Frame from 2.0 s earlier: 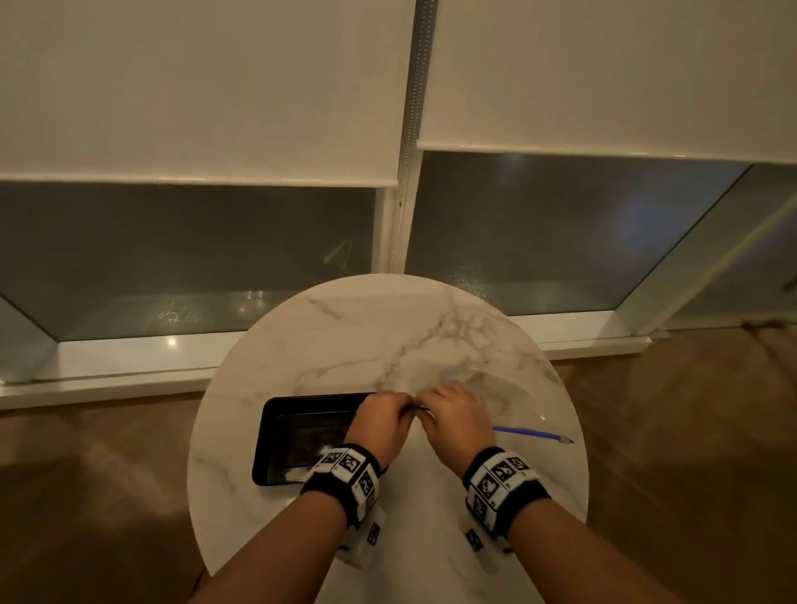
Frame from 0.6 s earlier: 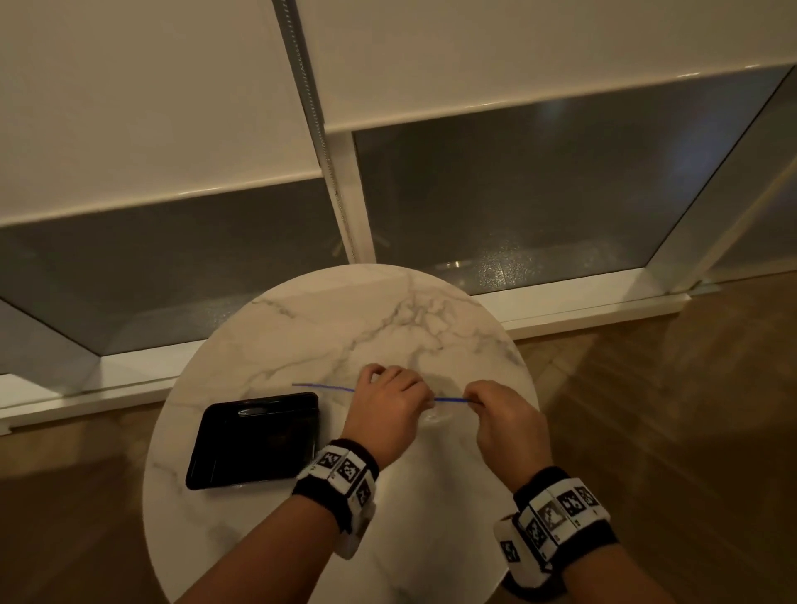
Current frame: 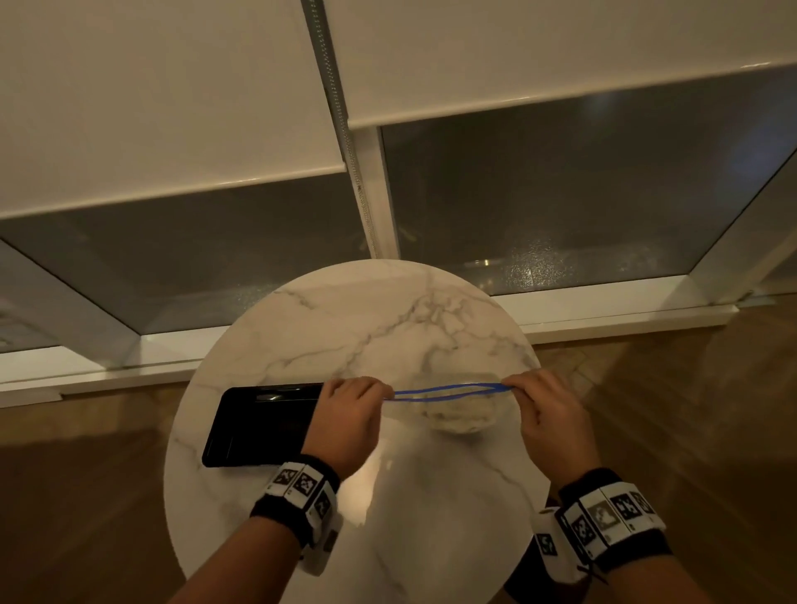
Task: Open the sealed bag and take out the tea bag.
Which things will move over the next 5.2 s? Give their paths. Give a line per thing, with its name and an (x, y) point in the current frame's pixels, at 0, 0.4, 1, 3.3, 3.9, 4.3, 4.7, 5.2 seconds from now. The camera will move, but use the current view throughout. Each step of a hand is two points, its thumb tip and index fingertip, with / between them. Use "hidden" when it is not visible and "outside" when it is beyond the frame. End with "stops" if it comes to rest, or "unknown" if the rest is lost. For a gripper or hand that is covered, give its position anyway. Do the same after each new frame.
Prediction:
clear zip bag with blue seal: (448, 405) (454, 408) (438, 395) (410, 376) stops
bunch of white tea bags: hidden hidden hidden hidden hidden hidden (396, 410) (416, 449)
left hand: (376, 405)/(391, 399) (408, 395)/(408, 402) (383, 394)/(410, 364) (371, 459)/(376, 409) (375, 447)/(380, 398) (372, 448)/(380, 404) (366, 442)/(375, 399) (369, 443)/(388, 420)
right hand: (521, 395)/(507, 385) (523, 410)/(502, 392) (459, 390)/(458, 370) (405, 402)/(417, 404) unknown

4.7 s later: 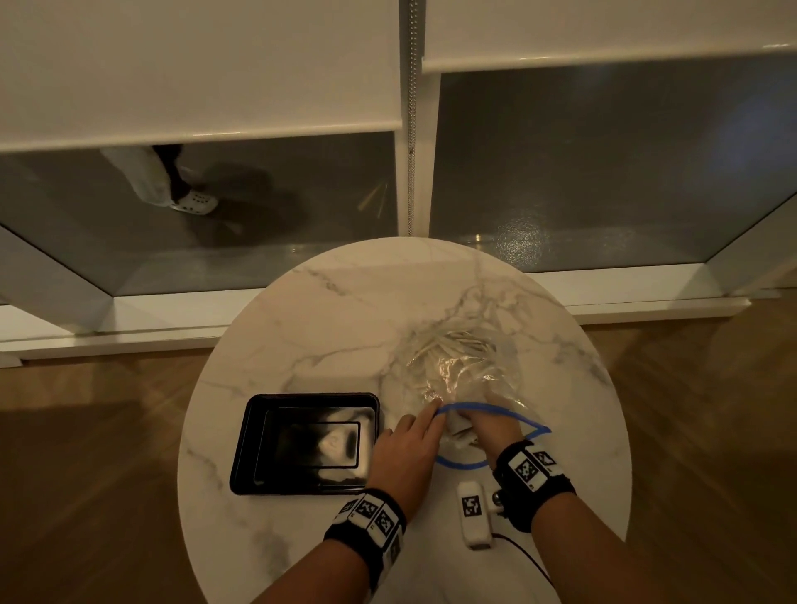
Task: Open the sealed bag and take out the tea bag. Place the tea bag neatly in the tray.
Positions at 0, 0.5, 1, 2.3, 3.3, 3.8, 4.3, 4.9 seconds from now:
black rectangular tray: (308, 443) (308, 443) (309, 442) (331, 440) stops
bunch of white tea bags: (461, 430) (501, 487) (484, 518) (288, 502) (241, 476) (248, 468) (223, 470) (214, 472)
white square tea bag: hidden hidden hidden hidden hidden (267, 459) (296, 422) (287, 422)
left hand: (430, 469)/(442, 420) (444, 478)/(464, 451) (365, 480)/(373, 470) (279, 495)/(304, 477) (245, 470)/(258, 450) (265, 468)/(270, 445) (223, 465)/(227, 451) (214, 469)/(218, 455)
right hand: (454, 407)/(457, 407) (497, 468)/(491, 462) (488, 515)/(479, 503) (295, 519)/(321, 463) (270, 456)/(263, 451) (262, 462)/(259, 445) (305, 420)/(301, 417) (296, 418)/(294, 414)

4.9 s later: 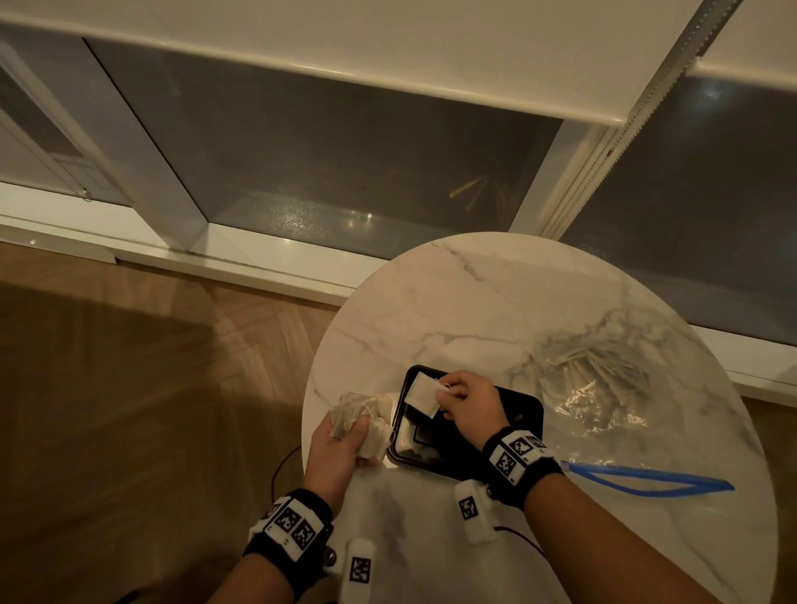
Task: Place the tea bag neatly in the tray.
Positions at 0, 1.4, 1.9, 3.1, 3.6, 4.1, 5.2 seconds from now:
bunch of white tea bags: (361, 422) (393, 441) (393, 442) (396, 433) (331, 429) (363, 443) (358, 426)
small folded tea bag: hidden hidden hidden (429, 409) (398, 480) (398, 490) (398, 490)
white square tea bag: hidden hidden hidden hidden hidden (383, 455) (418, 438)
left hand: (363, 419)/(366, 407) (395, 439)/(399, 426) (395, 439)/(397, 426) (399, 426)/(406, 411) (337, 422)/(344, 412) (366, 438)/(375, 427) (366, 425)/(369, 410)
right hand: (438, 393)/(438, 388) (436, 391)/(437, 381) (432, 391)/(435, 392) (434, 422)/(428, 422) (407, 480)/(405, 481) (395, 462)/(400, 458) (433, 433)/(424, 437)

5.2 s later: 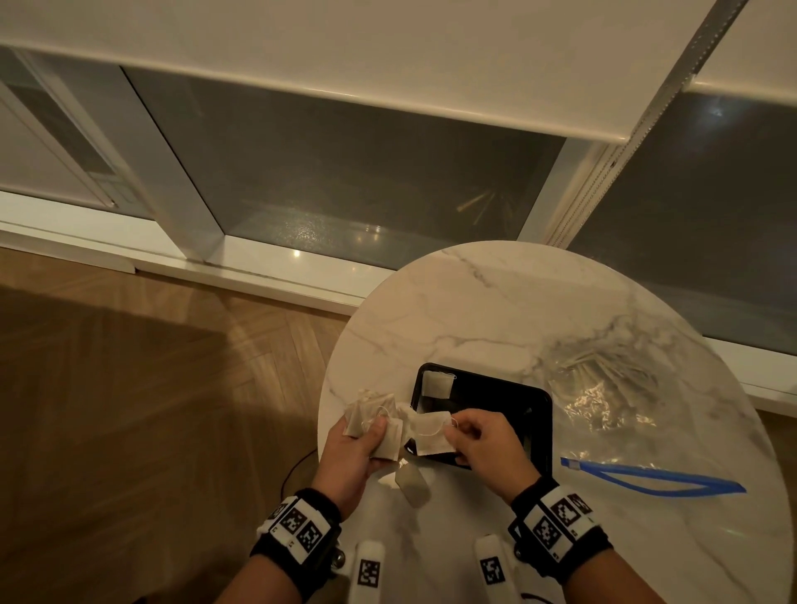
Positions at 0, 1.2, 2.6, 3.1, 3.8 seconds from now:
bunch of white tea bags: (375, 421) (371, 433) (391, 432) (365, 458) (390, 471)
white square tea bag: (432, 432) (431, 396) stops
small folded tea bag: hidden hidden (425, 428) (446, 498) hidden
left hand: (382, 420)/(385, 406) (374, 430)/(375, 419) (398, 431)/(404, 417) (377, 457)/(379, 445) (398, 471)/(411, 462)
right hand: (446, 428)/(439, 431) (442, 399)/(444, 400) (424, 433)/(422, 435) (451, 494)/(451, 503) (410, 497)/(418, 493)

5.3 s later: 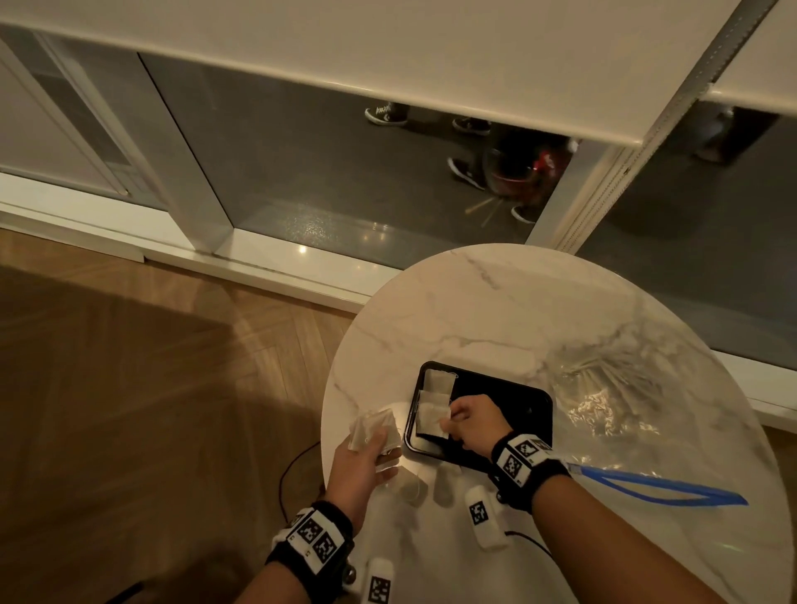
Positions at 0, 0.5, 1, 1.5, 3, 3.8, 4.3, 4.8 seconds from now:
bunch of white tea bags: (375, 431) (387, 423) (391, 421) stops
left hand: (383, 431)/(388, 429) (396, 423)/(400, 419) (400, 419)/(406, 414) stops
right hand: (439, 426)/(443, 426) (434, 415)/(452, 410) (437, 409)/(445, 407) (438, 396)/(447, 397) (444, 394)/(449, 395) (455, 383)/(448, 391) (436, 411)/(455, 394) (440, 402)/(452, 392)

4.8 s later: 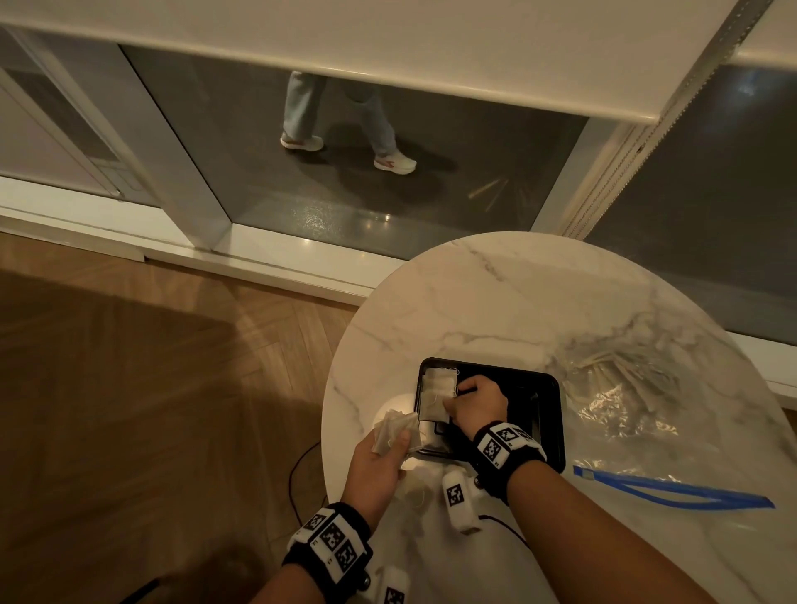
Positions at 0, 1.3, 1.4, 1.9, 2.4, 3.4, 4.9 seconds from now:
bunch of white tea bags: (395, 430) (404, 435) (395, 439) (351, 433) (352, 438) (409, 435) (330, 443)
white square tea bag: hidden (452, 435) (458, 427) (438, 421) (434, 415) hidden hidden
left hand: (406, 429)/(413, 420) (423, 428)/(432, 438) (408, 427)/(420, 438) (361, 420)/(376, 429) (360, 422)/(373, 429) (426, 438)/(428, 427) (339, 433)/(348, 432)
right hand: (444, 403)/(456, 393) (463, 439)/(463, 432) (471, 432)/(472, 428) (450, 430)/(451, 425) (446, 422)/(451, 418) (439, 429)/(438, 424) (444, 416)/(438, 417)

